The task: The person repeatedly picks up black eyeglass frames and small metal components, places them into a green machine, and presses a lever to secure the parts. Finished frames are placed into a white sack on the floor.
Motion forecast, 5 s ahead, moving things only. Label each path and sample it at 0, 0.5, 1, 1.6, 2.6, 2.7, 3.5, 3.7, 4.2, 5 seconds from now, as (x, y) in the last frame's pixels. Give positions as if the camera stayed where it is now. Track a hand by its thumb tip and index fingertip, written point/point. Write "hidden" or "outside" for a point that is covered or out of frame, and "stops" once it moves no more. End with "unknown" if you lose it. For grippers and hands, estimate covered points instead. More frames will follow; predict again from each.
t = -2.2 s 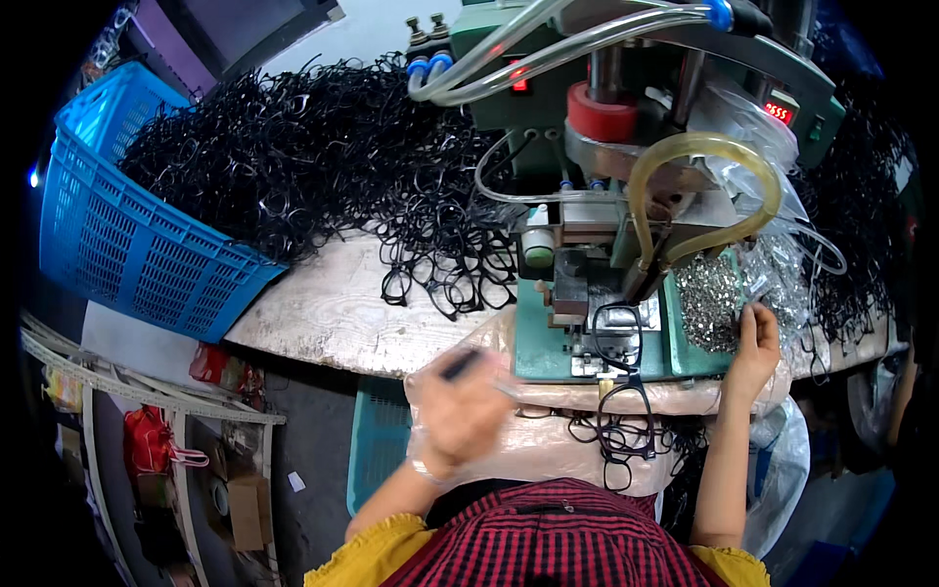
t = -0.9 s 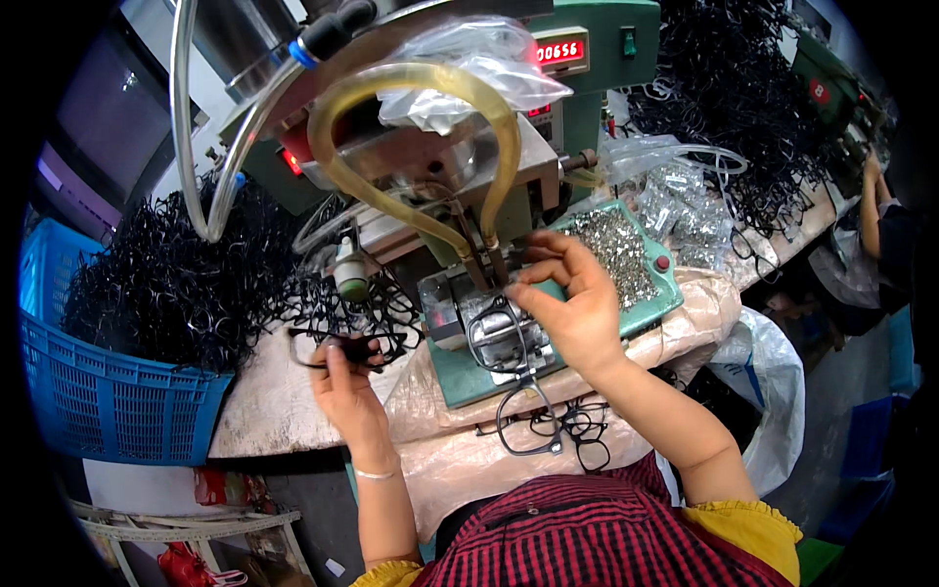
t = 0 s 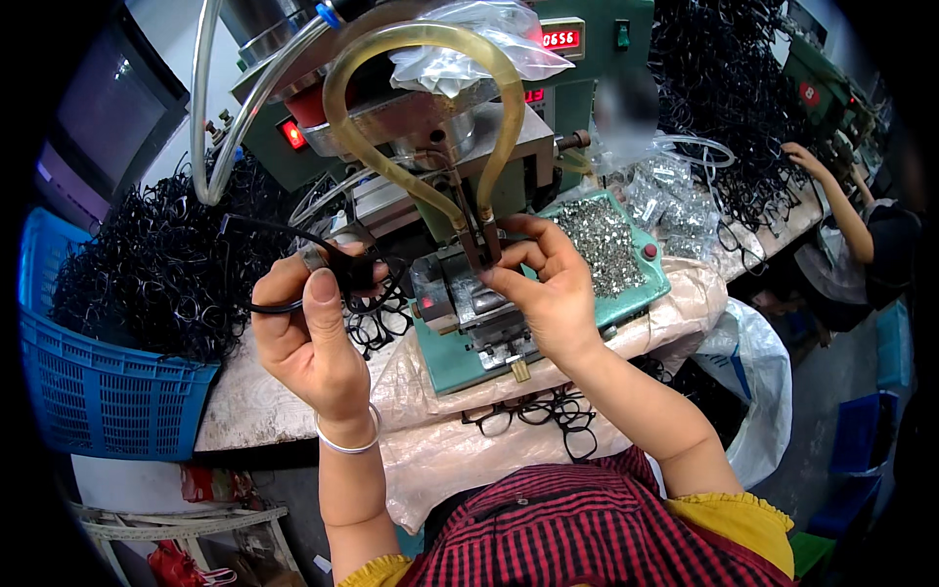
black eyeglass frame: (311, 267) (469, 401) (499, 354) (505, 357) (505, 357) (505, 357) hidden hidden hidden hidden
black eyeglass frame: hidden hidden hidden hidden (322, 340) (302, 344) (513, 354) stops
black eyeglass frame: hidden hidden hidden hidden hidden hidden hidden hidden (236, 333) (327, 314)
left hand: (314, 276)/(319, 255) (472, 377)/(476, 372) (483, 353)/(501, 346) (285, 314)/(272, 308) (321, 345)/(321, 335) (302, 347)/(298, 332) (511, 372)/(517, 360) (510, 369)/(518, 358) (239, 325)/(231, 310) (324, 315)/(330, 307)
right hand: (489, 275)/(501, 227) (558, 294)/(549, 260) (567, 263)/(575, 260) (568, 242)/(573, 231) (506, 268)/(516, 228) (507, 269)/(518, 226) (601, 258)/(605, 251) (591, 253)/(598, 240) (600, 236)/(598, 229) (520, 262)/(524, 217)

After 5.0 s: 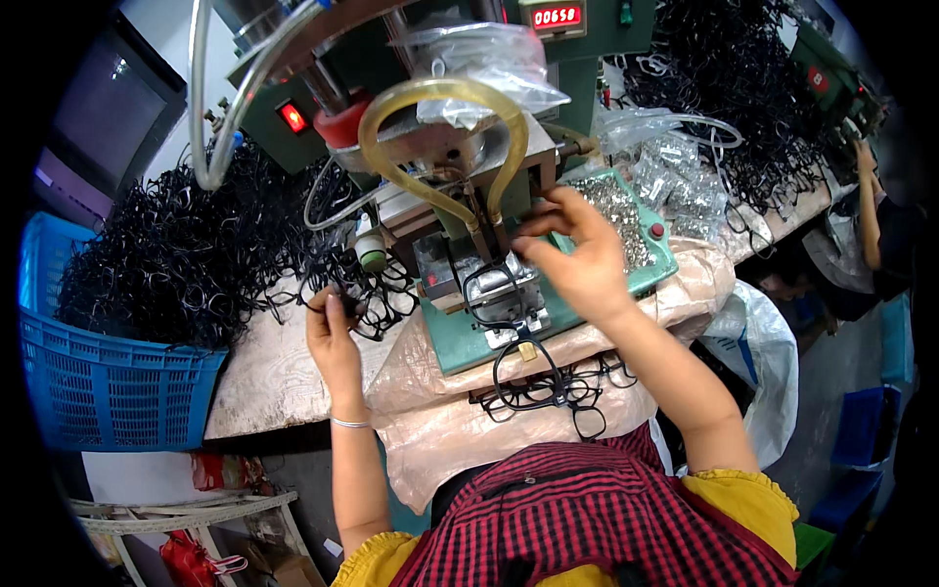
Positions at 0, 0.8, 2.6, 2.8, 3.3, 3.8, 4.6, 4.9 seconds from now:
black eyeglass frame: (335, 298) (476, 375) (515, 340) (515, 340) hidden hidden hidden hidden
black eyeglass frame: hidden hidden (356, 333) (318, 326) (516, 335) (548, 325) (584, 287) hidden
left hand: (332, 300)/(337, 292) (476, 348)/(490, 344) (351, 319)/(350, 315) (328, 321)/(320, 307) (512, 352)/(523, 341) (517, 369)/(525, 349) (363, 326)/(351, 319) (360, 296)/(358, 301)
right hand: (525, 243)/(529, 198) (586, 241)/(585, 220) (519, 247)/(522, 222) (510, 251)/(517, 208) (606, 239)/(607, 224) (613, 223)/(606, 212) (661, 242)/(657, 228) (576, 259)/(571, 248)

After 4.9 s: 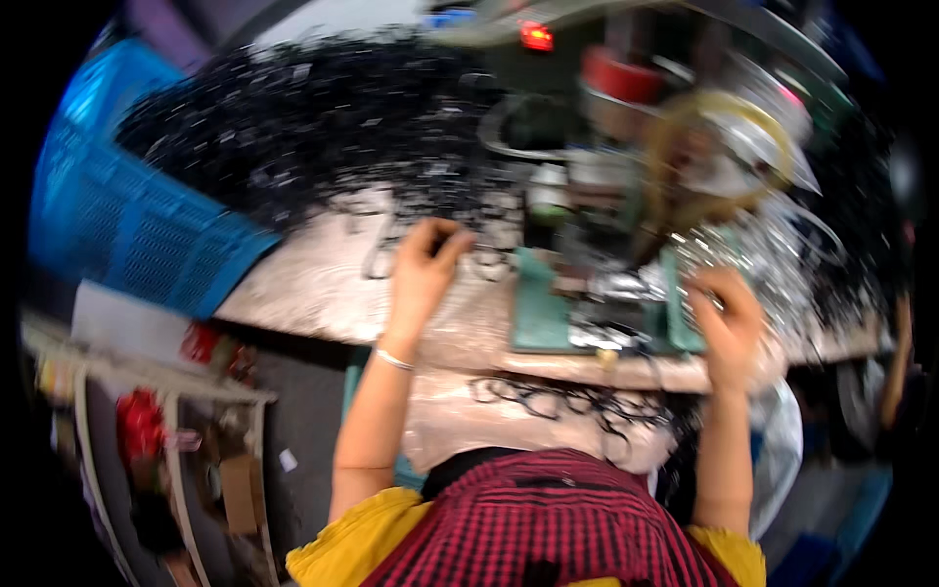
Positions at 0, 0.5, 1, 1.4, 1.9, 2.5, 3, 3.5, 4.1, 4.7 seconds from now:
black eyeglass frame: (437, 247) (505, 213) (629, 345) (619, 345) (619, 345) (619, 345) hidden hidden hidden hidden
left hand: (467, 235)/(461, 238) (532, 226)/(535, 203) (621, 364)/(636, 355) (595, 392)/(611, 363) (458, 248)/(477, 231) (465, 240)/(466, 230) (569, 216)/(579, 218) (608, 379)/(636, 402) (606, 348)/(628, 355) (601, 395)/(613, 402)
right hand: (692, 298)/(691, 286) (644, 267)/(664, 224) (711, 296)/(720, 285) (706, 276)/(714, 266) (704, 258)/(707, 251) (676, 252)/(683, 230) (650, 264)/(672, 224) (667, 321)/(666, 295) (633, 387)/(641, 347) (757, 223)/(768, 208)

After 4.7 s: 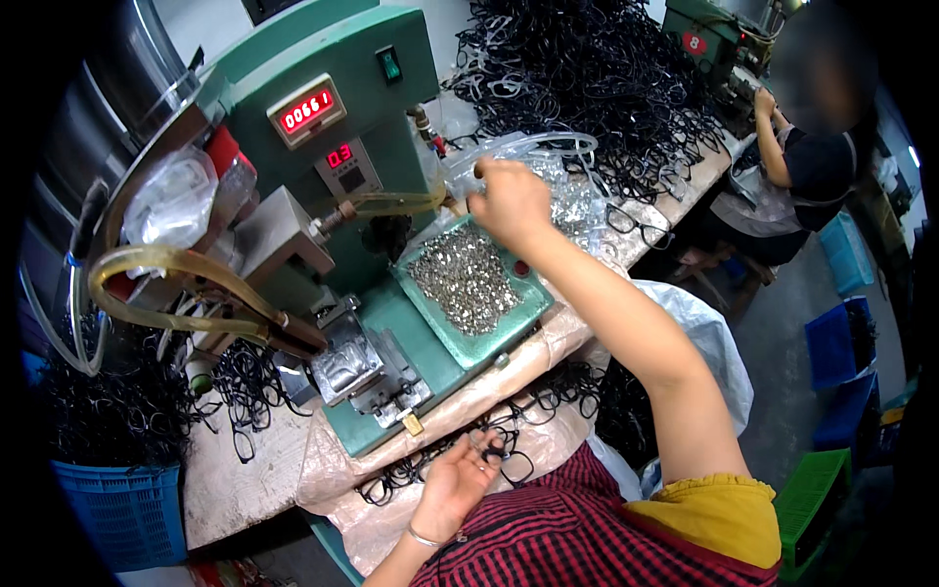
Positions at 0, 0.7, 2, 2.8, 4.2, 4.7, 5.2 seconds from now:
clear plastic bag: (477, 164) (576, 299) (649, 439) (637, 431) (459, 166) (467, 170) (467, 170)
left hand: (463, 435)/(478, 433) (546, 349)/(592, 347) (627, 368)/(622, 391) (617, 415)/(618, 393) (470, 436)/(477, 425) (315, 465)/(317, 457) (275, 400)/(276, 385)
right hand: (479, 189)/(482, 165) (630, 264)/(644, 278) (638, 416)/(642, 427) (627, 418)/(632, 427) (461, 160)/(474, 161) (508, 205)/(512, 200) (485, 293)/(489, 283)

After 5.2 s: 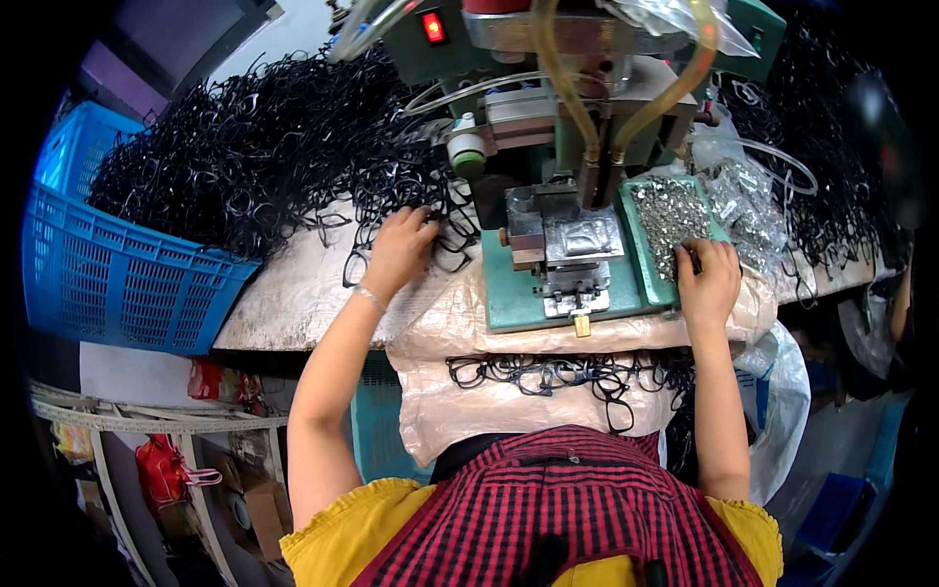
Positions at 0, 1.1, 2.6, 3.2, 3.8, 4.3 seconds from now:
black eyeglass frame: (428, 235) (591, 308) (587, 312) hidden hidden hidden
black eyeglass frame: hidden hidden (447, 273) (589, 309) stops
left hand: (424, 239)/(435, 227) (588, 294)/(614, 317) (379, 238)/(422, 257) (599, 287)/(616, 306) (450, 326)/(453, 322) (454, 227)/(406, 197)
right hand: (685, 252)/(693, 246) (663, 226)/(661, 209) (605, 224)/(624, 187) (677, 243)/(683, 227) (707, 240)/(704, 230) (699, 259)/(702, 248)

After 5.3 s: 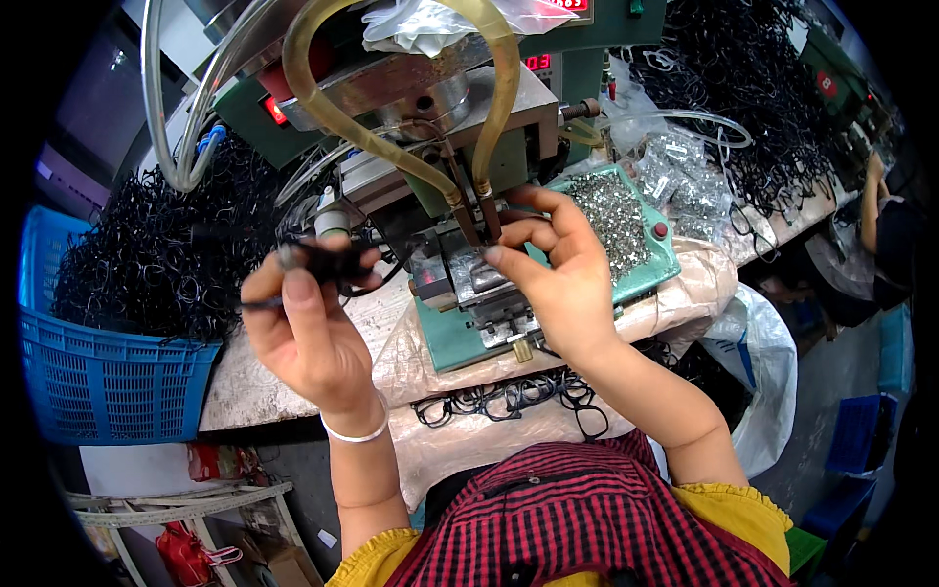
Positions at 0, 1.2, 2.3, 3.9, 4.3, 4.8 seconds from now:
black eyeglass frame: (308, 267) (509, 337) (509, 337) hidden hidden hidden
black eyeglass frame: hidden hidden (275, 274) (299, 306) (312, 248) (314, 250)
left hand: (294, 290)/(297, 257) (283, 273)/(282, 260) (277, 253)/(282, 260) (317, 321)/(302, 296) (300, 281)/(299, 247) (318, 293)/(304, 272)
right hand: (495, 256)/(510, 199) (597, 205)/(595, 192) (503, 249)/(520, 190) (502, 264)/(510, 220) (502, 256)/(511, 218) (498, 257)/(515, 198)

